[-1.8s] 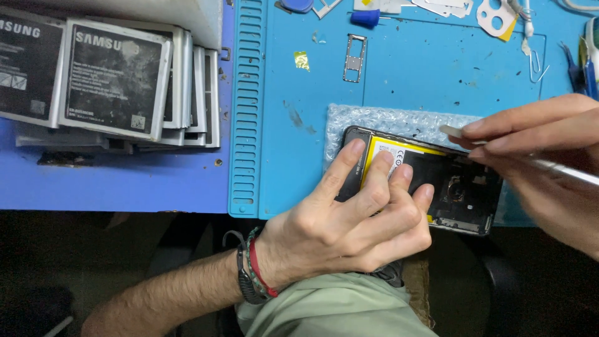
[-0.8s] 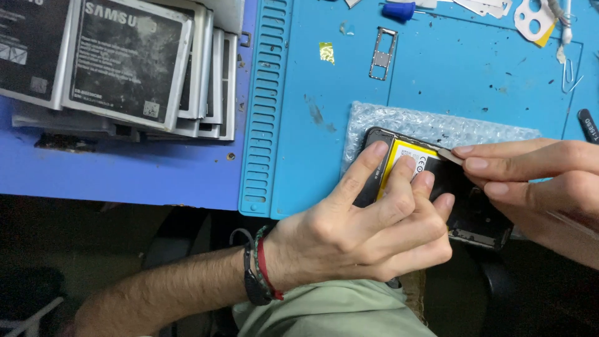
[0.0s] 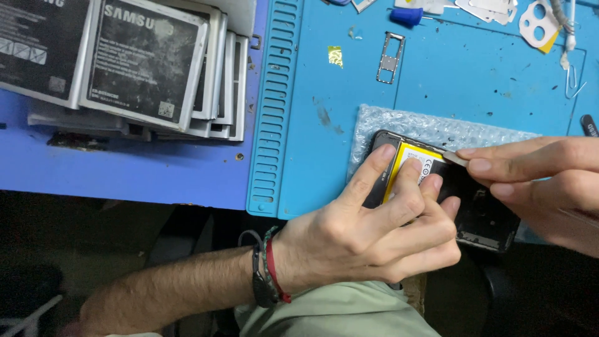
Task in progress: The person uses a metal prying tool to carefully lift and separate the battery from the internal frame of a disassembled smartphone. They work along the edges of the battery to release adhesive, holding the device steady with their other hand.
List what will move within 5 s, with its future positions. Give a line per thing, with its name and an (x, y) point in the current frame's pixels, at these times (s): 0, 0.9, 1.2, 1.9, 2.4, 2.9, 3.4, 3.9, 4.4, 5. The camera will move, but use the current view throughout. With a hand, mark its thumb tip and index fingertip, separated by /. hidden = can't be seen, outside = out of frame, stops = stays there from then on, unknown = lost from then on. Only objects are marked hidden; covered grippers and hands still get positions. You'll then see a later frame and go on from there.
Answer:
metal prying tool: (533, 202) (515, 193) (511, 198) (528, 196) (530, 198) (527, 208) (524, 206) (512, 202) (509, 201) (516, 202)
left hand: (449, 201)/(431, 210) (447, 200)/(429, 213) (436, 195)/(428, 216) (453, 204)/(431, 217) (455, 206)/(434, 210) (449, 202)/(428, 217) (439, 193)/(429, 217) (434, 201)/(428, 216) stops
right hand: (502, 202)/(493, 203) (487, 220)/(476, 198) (474, 214)/(466, 191) (480, 192)/(482, 183) (484, 199)/(477, 183) (482, 203)/(489, 197) (479, 217)/(474, 199) (476, 222)/(456, 199) (473, 222)/(457, 196) (471, 209)/(460, 197)

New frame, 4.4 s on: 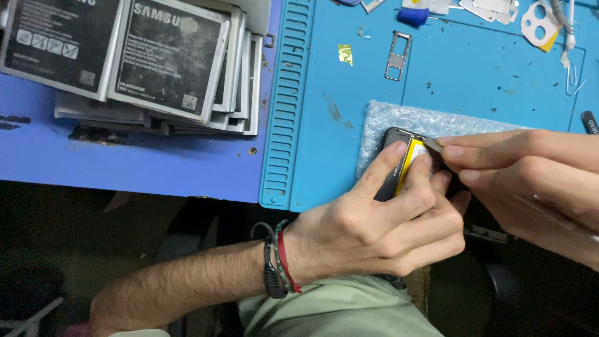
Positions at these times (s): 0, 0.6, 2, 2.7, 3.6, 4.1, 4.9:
opened black smartphone with yellow-edged battery: (449, 184) (450, 188) (447, 190) (455, 187) (455, 191) (470, 194) (513, 201)
metal prying tool: (515, 192) (521, 193) (491, 192) (554, 152) (511, 188) (565, 128) (542, 226)
left hand: (442, 198)/(438, 210) (444, 196)/(435, 209) (435, 214)/(435, 213) (459, 195)/(441, 207) (452, 209)/(442, 207) (460, 225)/(475, 209) (501, 229)/(495, 218)
right hand: (480, 213)/(464, 188) (478, 201)/(468, 189) (455, 209)/(432, 174) (514, 160)/(528, 157) (458, 183)/(454, 167) (526, 125)/(525, 126) (496, 202)/(495, 193)

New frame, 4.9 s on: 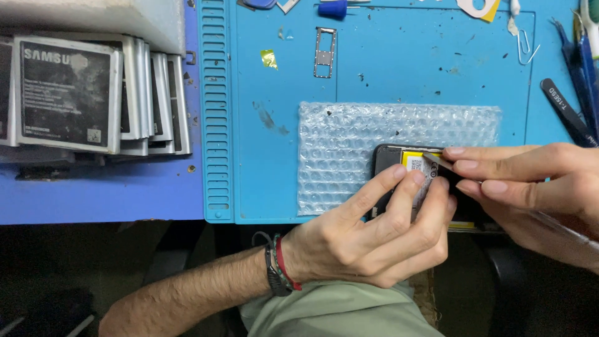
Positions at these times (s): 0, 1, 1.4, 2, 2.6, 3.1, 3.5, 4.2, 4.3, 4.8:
metal prying tool: (519, 205) (514, 197) (503, 203) (510, 198) (518, 201) (515, 201) (515, 196) (500, 199) (510, 199) (506, 200)
left hand: (440, 220)/(440, 208) (447, 204)/(427, 208) (442, 209)/(432, 209) (442, 206)/(427, 208) (451, 206)/(431, 208) (447, 205)/(429, 210) (449, 204)/(429, 211) (442, 205)/(429, 211) (442, 205)/(431, 210) (435, 207)/(428, 210)
right hand: (472, 184)/(467, 175) (478, 196)/(456, 167) (480, 200)/(448, 176) (482, 203)/(454, 168) (485, 203)/(478, 188) (491, 205)/(462, 178) (484, 195)/(476, 184) (481, 198)/(444, 168) (485, 201)/(451, 169) (481, 201)/(449, 167)

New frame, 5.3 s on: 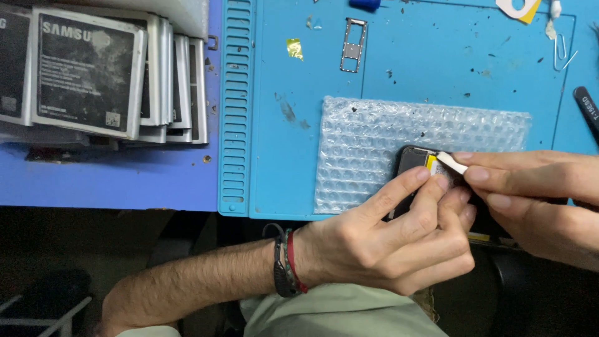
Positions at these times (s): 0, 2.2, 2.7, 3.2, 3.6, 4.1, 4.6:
opened black smartphone with yellow-edged battery: (474, 197) (482, 205) (458, 192) (451, 191) stops
metal prying tool: (526, 208) outside outside (565, 208) (547, 201) (549, 201) (542, 192)
left hand: (462, 219)/(455, 217) (475, 209)/(460, 221) (435, 197)/(454, 205) (455, 199)/(455, 202) (452, 195)/(448, 199) (457, 193)/(444, 203) (462, 196)/(435, 205)
right hand: (502, 213)/(468, 178) (595, 119)/(596, 129) (535, 141)/(569, 124) (520, 219)/(523, 195) (511, 204)/(503, 199) (506, 204)/(500, 198) (493, 201)/(481, 176)

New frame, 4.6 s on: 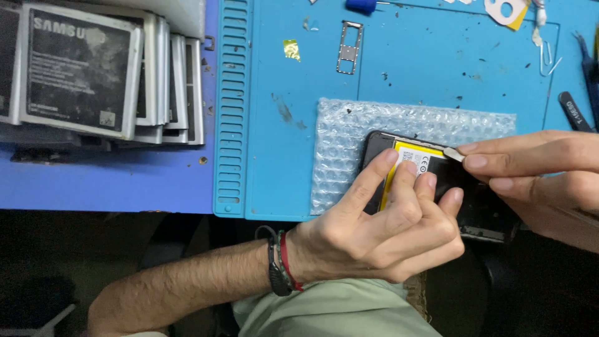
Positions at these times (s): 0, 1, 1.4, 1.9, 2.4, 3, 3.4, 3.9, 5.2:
opened black smartphone with yellow-edged battery: (442, 186) (432, 186) (434, 189) (433, 190) (433, 192) (434, 193) (430, 194) (432, 194) (442, 205)
metal prying tool: (532, 190) (506, 187) (515, 179) (498, 187) (496, 189) (498, 187) (479, 183) (482, 185) (558, 108)
left hand: (456, 193)/(430, 202) (434, 189)/(425, 211) (436, 187)/(429, 211) (424, 187)/(423, 215) (424, 190)/(423, 216) (425, 201)/(424, 219) (426, 210)/(425, 214) (425, 207)/(424, 216) (443, 211)/(432, 224)
right hand: (485, 199)/(473, 175) (455, 202)/(461, 178) (467, 163)/(458, 153) (445, 198)/(453, 183) (454, 204)/(450, 184) (447, 208)/(443, 180) (450, 212)/(427, 177) (442, 210)/(420, 176) (500, 92)/(501, 96)

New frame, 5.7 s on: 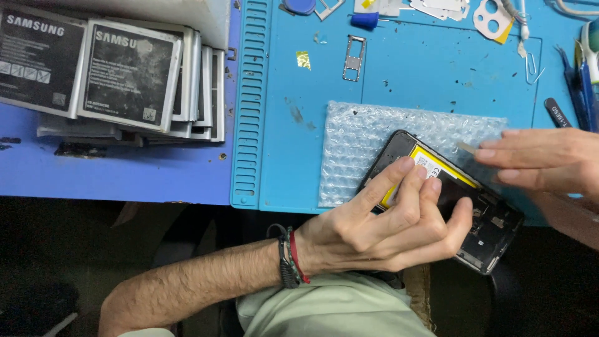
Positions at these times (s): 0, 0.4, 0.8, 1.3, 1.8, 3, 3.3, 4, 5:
opened black smartphone with yellow-edged battery: (442, 202) (425, 221) (425, 207) (425, 209) (427, 213) (426, 213) (427, 215) (429, 215) (431, 219)
metal prying tool: (541, 180) (536, 152) (505, 190) (502, 196) (501, 199) (504, 199) (503, 199) (503, 199) (540, 183)
left hand: (430, 189)/(459, 200) (437, 217)/(422, 228) (436, 214)/(432, 211) (437, 204)/(420, 219) (438, 212)/(426, 220) (435, 219)/(428, 222) (436, 218)/(430, 220) (436, 219)/(430, 220) (444, 215)/(433, 222)
right hand: (519, 185)/(500, 177) (526, 150)/(519, 148) (481, 179)/(492, 196) (466, 179)/(451, 170) (463, 172)/(448, 179) (458, 176)/(442, 174) (460, 172)/(450, 185) (462, 173)/(452, 182) (497, 166)/(489, 158)

